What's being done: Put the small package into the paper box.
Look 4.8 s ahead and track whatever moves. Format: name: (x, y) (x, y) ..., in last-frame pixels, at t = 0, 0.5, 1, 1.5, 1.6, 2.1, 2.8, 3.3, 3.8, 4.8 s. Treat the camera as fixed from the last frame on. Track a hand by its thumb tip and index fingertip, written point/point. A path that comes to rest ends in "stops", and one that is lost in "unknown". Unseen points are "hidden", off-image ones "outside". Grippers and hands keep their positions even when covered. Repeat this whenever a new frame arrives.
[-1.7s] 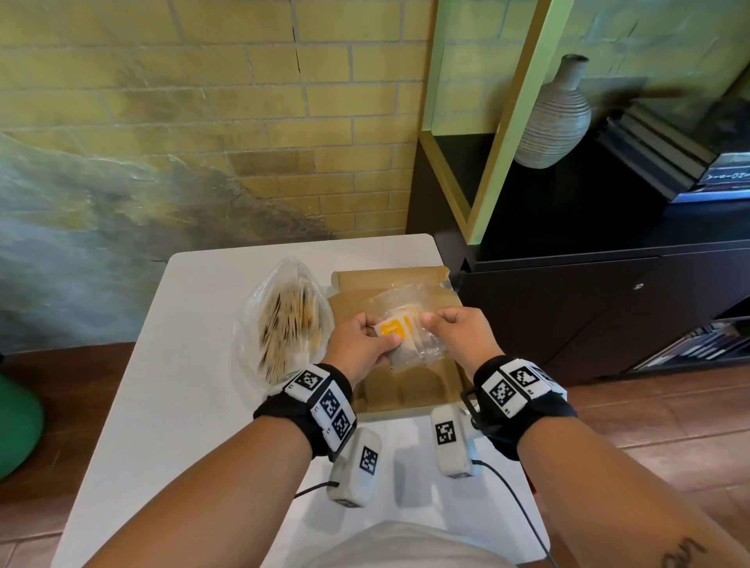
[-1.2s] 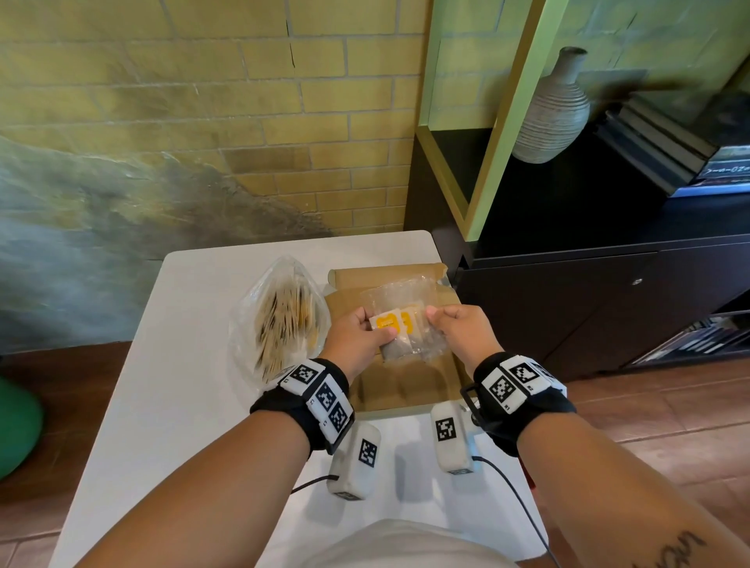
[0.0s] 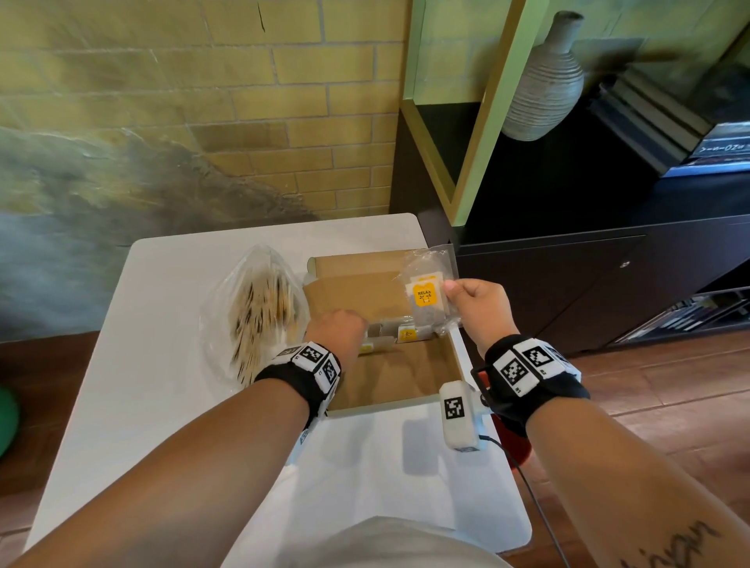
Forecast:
small clear packet with yellow label: (428, 294) (425, 296) (402, 297) (383, 304) (395, 296) (402, 339) (412, 337) stops
small clear packet with yellow label: hidden hidden hidden (370, 311) (362, 313) (335, 322) (367, 348) (373, 385) (373, 385) (374, 356)
left hand: (348, 337)/(358, 329) (340, 327)/(346, 324) (394, 308)/(386, 307) (374, 310)/(365, 295) (364, 313)/(353, 294) (334, 321)/(336, 311) (351, 345)/(363, 341) (343, 350)/(362, 343) (339, 343)/(341, 346) (379, 350)/(352, 359)
right hand: (446, 282)/(441, 303) (447, 284)/(439, 302) (422, 284)/(416, 304) (404, 284)/(403, 303) (417, 292)/(404, 284) (427, 326)/(404, 323) (440, 324)/(430, 326) (443, 327)/(432, 325) (403, 376)/(401, 373) (400, 348)/(394, 354)

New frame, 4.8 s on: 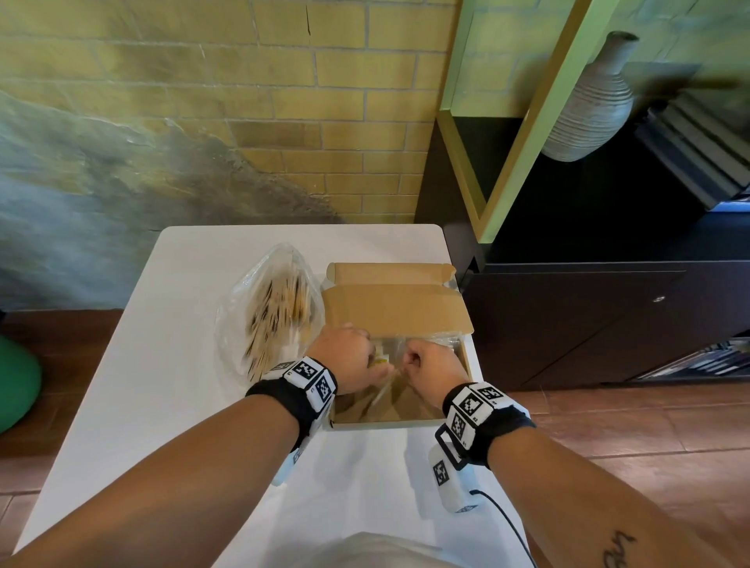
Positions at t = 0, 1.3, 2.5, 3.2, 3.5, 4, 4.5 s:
small clear packet with yellow label: (386, 369) (360, 356) (348, 364) hidden hidden hidden hidden
small clear packet with yellow label: hidden hidden hidden hidden hidden (303, 256) (350, 200)
small clear packet with yellow label: hidden hidden hidden (270, 329) (276, 298) (288, 236) (343, 174)
clear plastic bag of packets: (272, 314) (272, 314) (272, 314) (264, 323) (261, 305) (262, 342) (262, 342)
left hand: (392, 363)/(363, 368) (349, 384)/(352, 382) (265, 357)/(260, 353) (243, 321)/(244, 335) (265, 314)/(260, 333) (300, 255)/(299, 246) (359, 193)/(367, 198)
right hand: (413, 363)/(406, 368) (430, 374)/(430, 368) (374, 346)/(364, 348) (297, 350)/(298, 327) (230, 351)/(259, 315) (308, 279)/(308, 267) (349, 200)/(360, 193)

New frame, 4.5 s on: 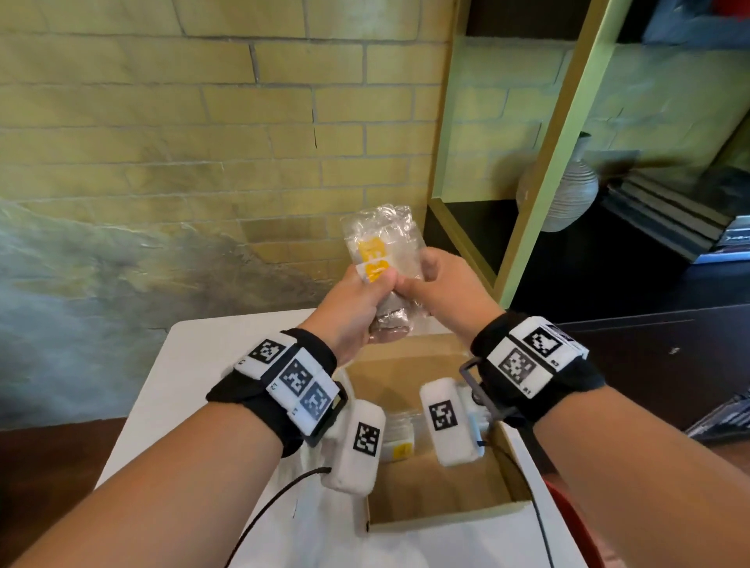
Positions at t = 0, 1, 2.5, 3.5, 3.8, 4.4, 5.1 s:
small clear packet with yellow label: (388, 276) (466, 466) (467, 459) stops
small clear packet with yellow label: (377, 254) (395, 410) (387, 416) (410, 434) (407, 426) (414, 406) (425, 423)
small clear packet with yellow label: hidden hidden hidden hidden hidden (442, 415) (454, 456)
left hand: (395, 270)/(400, 274) (409, 432)/(414, 409) (386, 437)/(389, 410) (413, 457)/(399, 407) (417, 448)/(405, 411) (414, 409)/(415, 399) (420, 421)/(421, 433)
right hand: (386, 277)/(393, 270) (475, 410)/(474, 424) (475, 432)/(466, 422) (439, 449)/(431, 432) (436, 439)/(438, 445) (452, 400)/(454, 418) (459, 416)/(459, 425)

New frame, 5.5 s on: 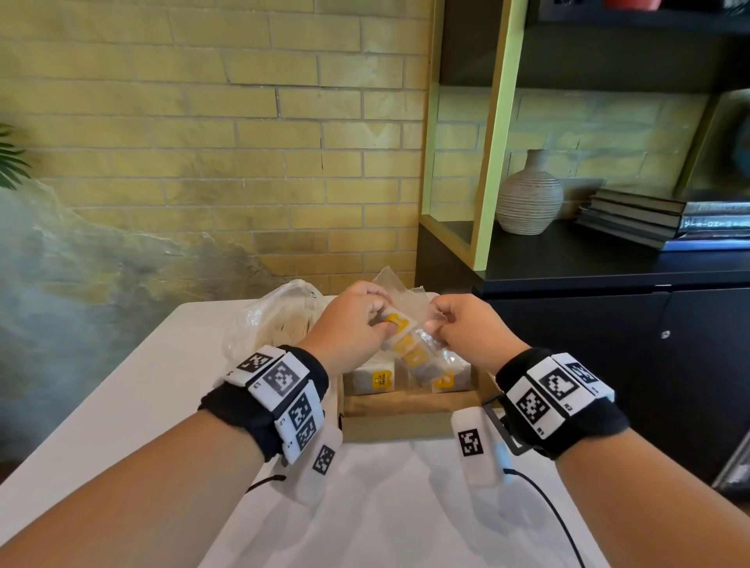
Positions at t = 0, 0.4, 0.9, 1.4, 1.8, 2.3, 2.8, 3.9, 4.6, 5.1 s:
small clear packet with yellow label: (402, 327) (375, 312) (364, 296) (380, 330) (384, 358) (386, 386) (383, 380) (387, 384) (390, 342) (404, 389)
small clear packet with yellow label: (423, 354) (418, 343) (414, 331) (413, 337) (438, 342) (428, 389) (440, 383) (429, 385) (459, 338) (464, 355)
small clear packet with yellow label: hidden (400, 298) (406, 292) (402, 290) (436, 294) hidden hidden hidden hidden hidden
left hand: (393, 321)/(381, 329) (371, 309)/(362, 317) (362, 293)/(349, 275) (390, 339)/(391, 315) (387, 358)/(379, 352) (397, 389)/(403, 371) (380, 370)/(391, 343) (387, 391)/(387, 341) (388, 331)/(392, 327) (384, 380)/(402, 374)
right hand: (428, 322)/(428, 334) (435, 310)/(431, 322) (440, 309)/(440, 260) (440, 317)/(418, 325) (439, 329)/(447, 329) (430, 392)/(424, 374) (440, 365)/(435, 361) (437, 390)/(427, 378) (472, 335)/(469, 336) (473, 349)/(472, 348)

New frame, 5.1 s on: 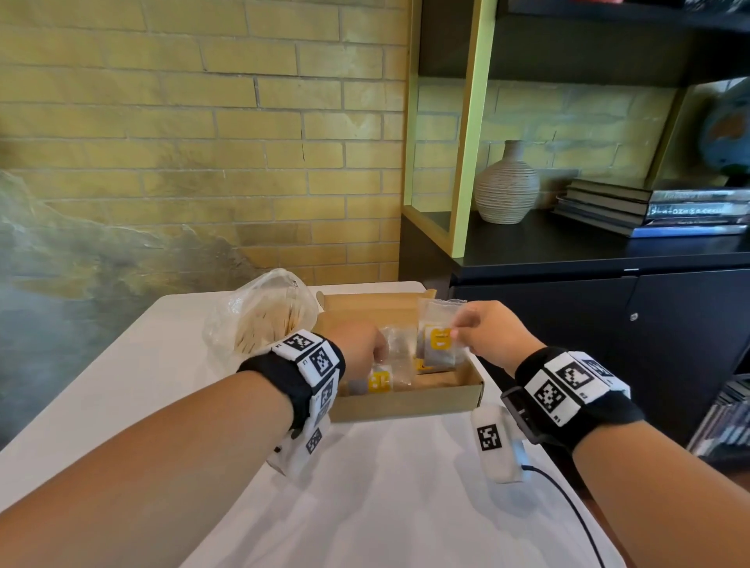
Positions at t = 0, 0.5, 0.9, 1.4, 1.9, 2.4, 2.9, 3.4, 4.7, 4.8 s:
small clear packet with yellow label: (383, 370) (370, 363) (365, 360) (365, 362) (361, 366) (361, 366) (361, 366) (361, 366) hidden hidden
small clear packet with yellow label: (439, 336) (435, 349) (433, 351) (426, 362) (415, 336) (429, 324) (419, 361) (426, 360) (420, 357) (421, 355)
small clear packet with yellow label: hidden hidden hidden hidden (408, 335) (362, 314) (361, 312) (374, 332) (361, 350) (359, 348)
left hand: (364, 363)/(382, 356) (347, 350)/(357, 348) (344, 344)/(355, 346) (338, 346)/(347, 345) (401, 343)/(404, 334) (354, 321)/(356, 329) (346, 309)/(352, 325) (369, 318)/(374, 318) (368, 378)/(366, 388) (370, 380)/(361, 385)
right hand: (448, 330)/(447, 328) (443, 341)/(439, 339) (442, 342)/(440, 343) (436, 361)/(437, 358) (425, 334)/(417, 329) (438, 316)/(434, 317) (435, 345)/(428, 342) (444, 346)/(439, 339) (426, 380)/(424, 377) (427, 379)/(426, 376)

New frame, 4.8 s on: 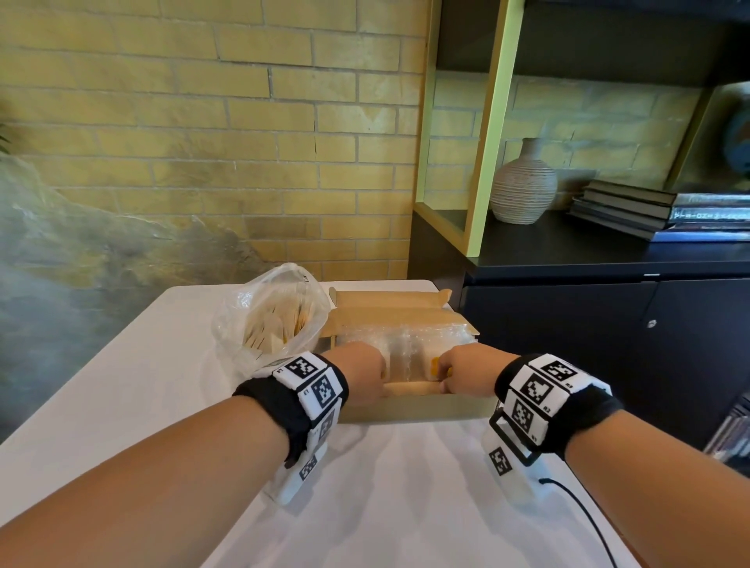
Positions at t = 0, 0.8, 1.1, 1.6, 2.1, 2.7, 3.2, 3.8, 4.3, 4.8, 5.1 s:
small clear packet with yellow label: (373, 348) (367, 366) stops
bunch of clear packets with yellow labels: hidden hidden hidden (290, 272) (373, 271) (395, 271) (393, 279) (370, 271) (349, 267) (349, 273) (353, 278)
small clear packet with yellow label: hidden hidden hidden hidden hidden hidden hidden (423, 301) (448, 345) (439, 370) (439, 366)
left hand: (382, 381)/(372, 385) (284, 346)/(273, 348) (282, 341)/(272, 342) (270, 274)/(284, 281) (365, 287)/(379, 294) (391, 302)/(402, 308) (397, 267)/(366, 259) (380, 266)/(378, 270) (357, 261)/(359, 258) (355, 267)/(358, 265) (357, 275)/(364, 275)
right hand: (441, 382)/(439, 378) (405, 345)/(397, 344) (401, 348)/(396, 347) (387, 331)/(379, 326) (364, 236)/(342, 262) (376, 266)/(362, 264) (387, 302)/(372, 276) (408, 307)/(414, 262) (448, 332)/(423, 324) (455, 347)/(434, 350) (455, 344)/(438, 346)

